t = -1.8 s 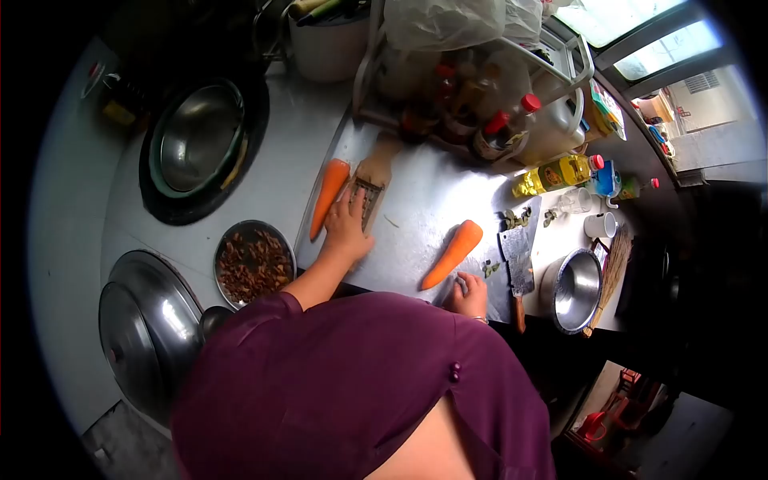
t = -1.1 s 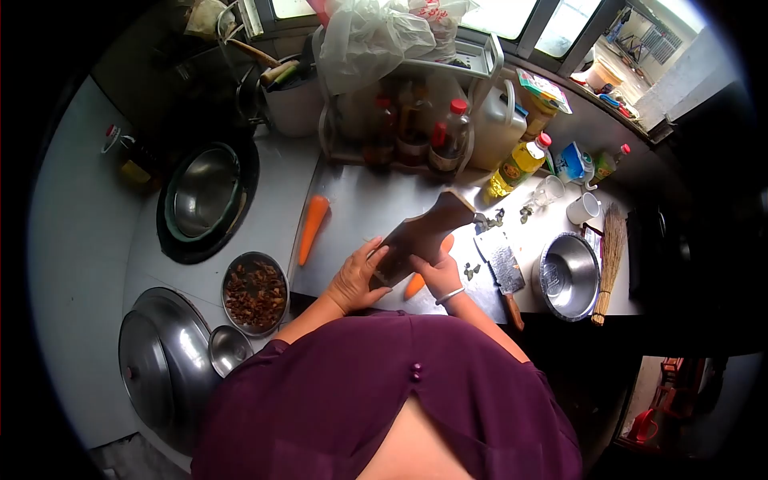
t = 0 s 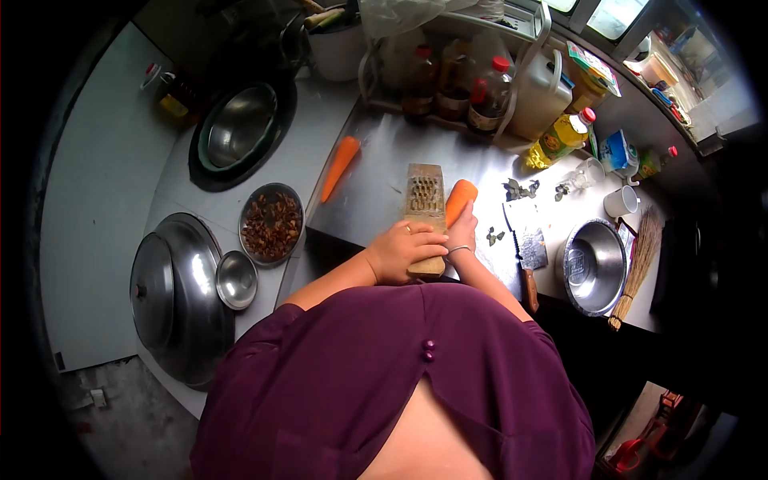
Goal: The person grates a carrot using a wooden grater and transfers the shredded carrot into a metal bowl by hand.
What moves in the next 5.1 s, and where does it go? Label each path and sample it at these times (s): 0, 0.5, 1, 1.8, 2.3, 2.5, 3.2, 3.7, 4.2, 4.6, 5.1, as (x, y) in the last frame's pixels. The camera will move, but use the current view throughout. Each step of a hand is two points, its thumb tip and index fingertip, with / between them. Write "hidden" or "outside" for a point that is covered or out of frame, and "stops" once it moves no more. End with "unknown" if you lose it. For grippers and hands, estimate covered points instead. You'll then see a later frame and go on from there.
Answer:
wooden grater: (425, 216) (423, 212) (426, 210) (430, 212) (422, 203) (414, 201) (411, 200) (409, 194) (405, 191) (417, 200) (414, 194)
peeled carrot: (456, 206) (465, 211) (490, 193) (470, 223) (439, 212) (429, 203) (421, 194) (413, 179) (407, 161) (431, 166) (417, 177)
left hand: (425, 276)/(444, 252) (424, 278)/(443, 251) (432, 272)/(450, 250) (441, 280)/(456, 255) (448, 274)/(466, 254) (448, 262)/(463, 243) (445, 258)/(456, 241) (445, 248)/(457, 238) (442, 242)/(447, 228) (440, 266)/(451, 242) (446, 253)/(459, 244)
right hand: (440, 223)/(473, 200) (459, 209)/(487, 196) (469, 206)/(498, 170) (473, 250)/(485, 226) (442, 237)/(448, 215) (431, 227)/(436, 209) (422, 217)/(427, 201) (417, 195)/(420, 183) (411, 175)/(416, 162) (439, 179)/(443, 164) (425, 200)/(425, 187)

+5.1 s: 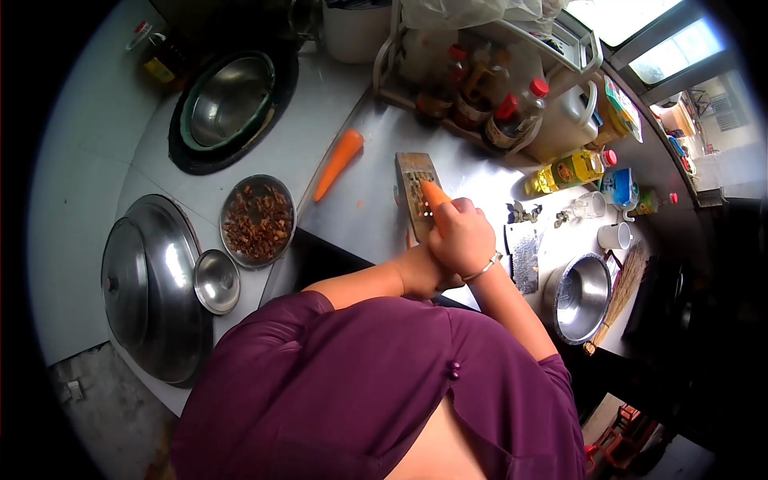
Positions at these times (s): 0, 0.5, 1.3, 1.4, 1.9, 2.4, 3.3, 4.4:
wooden grater: (424, 214) (430, 227) (428, 225) (428, 225) (425, 224) (427, 224) (428, 229) (428, 231)
peeled carrot: (436, 202) (424, 169) (455, 213) (454, 215) (462, 231) (462, 232) (474, 234) (469, 237)
left hand: (451, 281)/(464, 273) (449, 294)/(463, 277) (441, 297)/(459, 280) (439, 298)/(457, 281) (437, 299)/(454, 280) (438, 299)/(455, 283) (437, 300)/(456, 287) (433, 303)/(454, 290)
right hand: (440, 228)/(442, 214) (427, 185)/(430, 170) (459, 233)/(468, 215) (456, 238)/(470, 217) (476, 244)/(481, 228) (480, 239)/(483, 228) (513, 233)/(507, 234) (488, 243)/(500, 241)

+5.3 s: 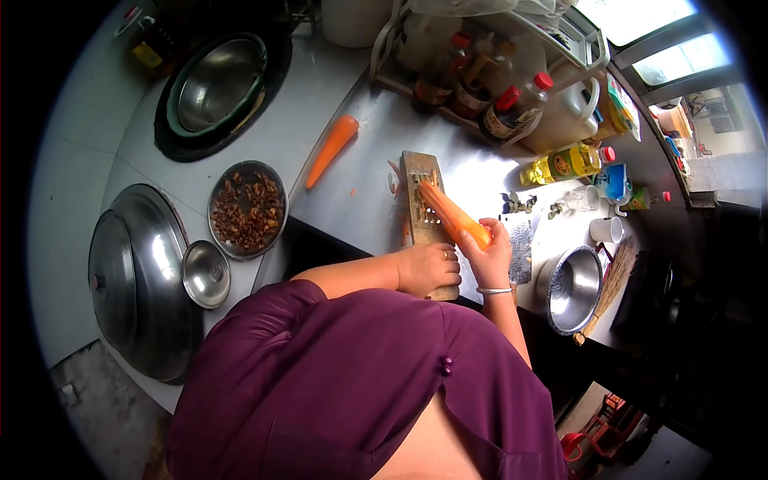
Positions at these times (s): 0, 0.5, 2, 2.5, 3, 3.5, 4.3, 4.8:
wooden grater: (427, 221) (429, 221) (418, 221) (425, 223) (419, 215) (426, 217) (416, 203) (403, 197)
peeled carrot: (456, 217) (474, 218) (450, 226) (445, 224) (425, 162) (457, 163) (425, 180) (408, 152)
left hand: (435, 292)/(454, 281) (433, 293)/(454, 281) (428, 295)/(446, 282) (438, 292)/(459, 282) (446, 287)/(449, 277) (437, 290)/(452, 277) (440, 282)/(443, 279) (450, 260)/(456, 255)
right hand: (463, 232)/(482, 224) (479, 235)/(496, 221) (455, 244)/(472, 228) (458, 241)/(461, 225) (421, 176)/(429, 172) (472, 154)/(467, 152) (425, 198)/(431, 190) (409, 163)/(414, 159)

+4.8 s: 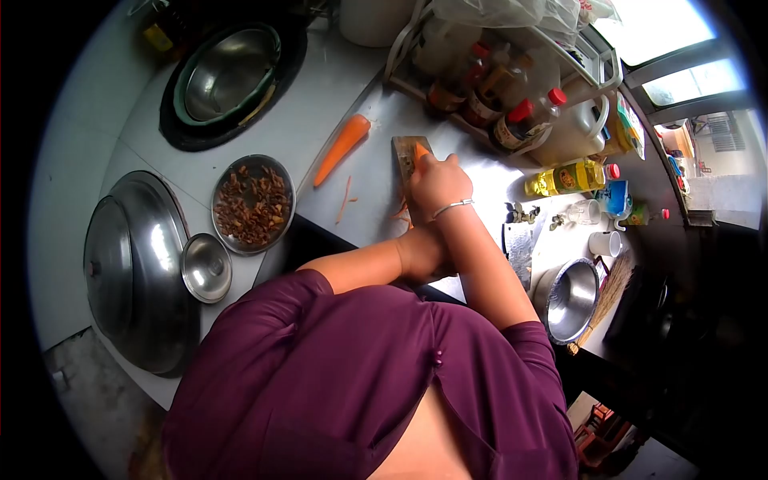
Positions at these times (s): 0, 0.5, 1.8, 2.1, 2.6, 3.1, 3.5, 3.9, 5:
wooden grater: (414, 202) (418, 211) (402, 197) (417, 216) (419, 209) (424, 215) (420, 214) (428, 218) (416, 198)
peeled carrot: (421, 157) (418, 138) (409, 163) (416, 139) (449, 200) (455, 233) (430, 185) (427, 152) (420, 165)
left hand: (458, 267)/(463, 262) (433, 286)/(450, 271) (445, 274)/(448, 265) (443, 287)/(449, 280) (435, 286)/(452, 271) (445, 291)/(455, 279) (451, 292)/(451, 279) (448, 293)/(455, 285) (450, 269)/(457, 257)
right hand: (422, 168)/(427, 165) (419, 145)/(427, 138) (412, 179)/(418, 171) (416, 149)/(421, 136) (480, 182)/(455, 188) (468, 237)/(466, 222) (431, 193)/(437, 177) (422, 159)/(434, 150) (420, 166)/(426, 157)

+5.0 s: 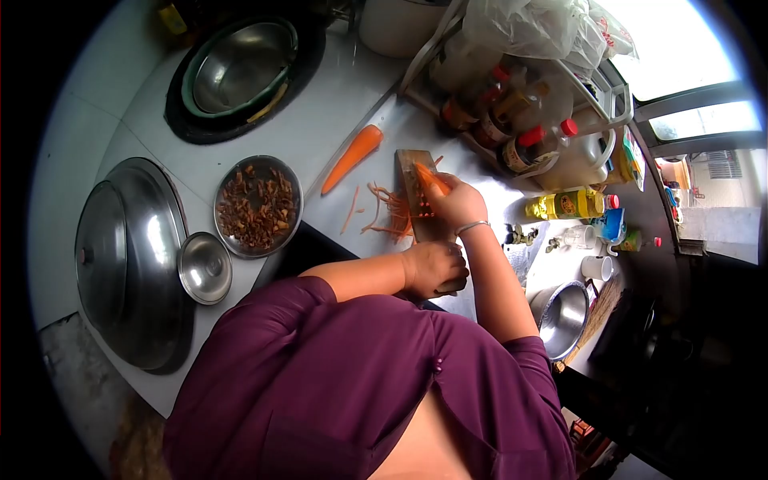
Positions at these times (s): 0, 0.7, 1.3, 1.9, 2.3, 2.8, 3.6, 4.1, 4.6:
peeled carrot: (432, 184) (435, 200) (408, 167) (444, 220) (427, 161) (432, 187) (431, 159) (430, 198) (449, 205)
right hand: (433, 186)/(439, 176) (436, 216)/(447, 189) (409, 178)/(420, 165) (452, 232)/(454, 212) (427, 170)/(436, 160) (436, 201)/(444, 189) (429, 170)/(438, 164) (434, 213)/(439, 204) (448, 211)/(455, 201)

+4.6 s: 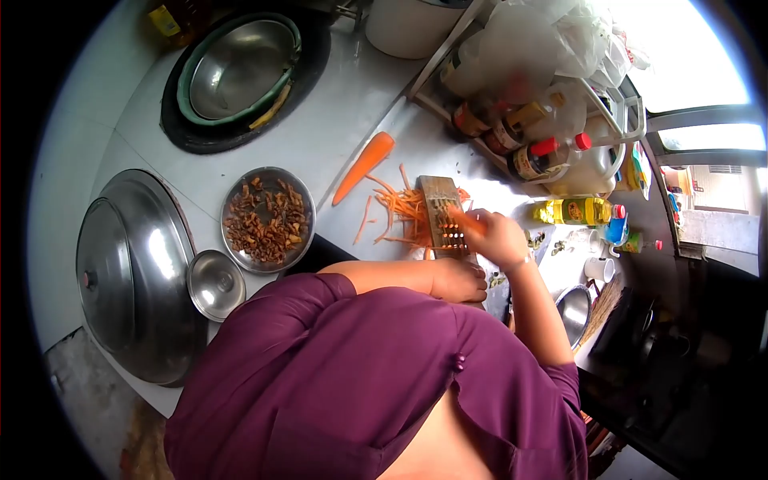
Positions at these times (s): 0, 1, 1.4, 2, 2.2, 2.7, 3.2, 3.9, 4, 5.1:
wooden grater: (449, 235) (449, 240) (446, 234) (449, 239) (448, 235) (451, 234) (445, 222) (448, 230) (446, 229) (503, 242)
peeled carrot: (466, 222) (473, 212) (466, 242) (476, 203) (465, 243) (468, 197) (447, 190) (454, 193) (452, 185) (491, 243)
left hand: (470, 302)/(471, 296) (461, 304)/(465, 301) (470, 306)/(470, 303) (466, 307)/(465, 301) (466, 310)/(460, 305) (466, 302)/(470, 298) (466, 285)/(470, 286) (478, 291)/(482, 291) (476, 291)/(479, 291) (513, 244)/(525, 236)
right hand: (466, 229)/(471, 217) (485, 199)/(474, 197) (466, 249)/(472, 229) (469, 202)/(476, 202) (466, 250)/(471, 238) (467, 200)/(473, 195) (451, 201)/(459, 192) (456, 200)/(463, 193) (453, 192)/(461, 186) (487, 245)/(495, 241)

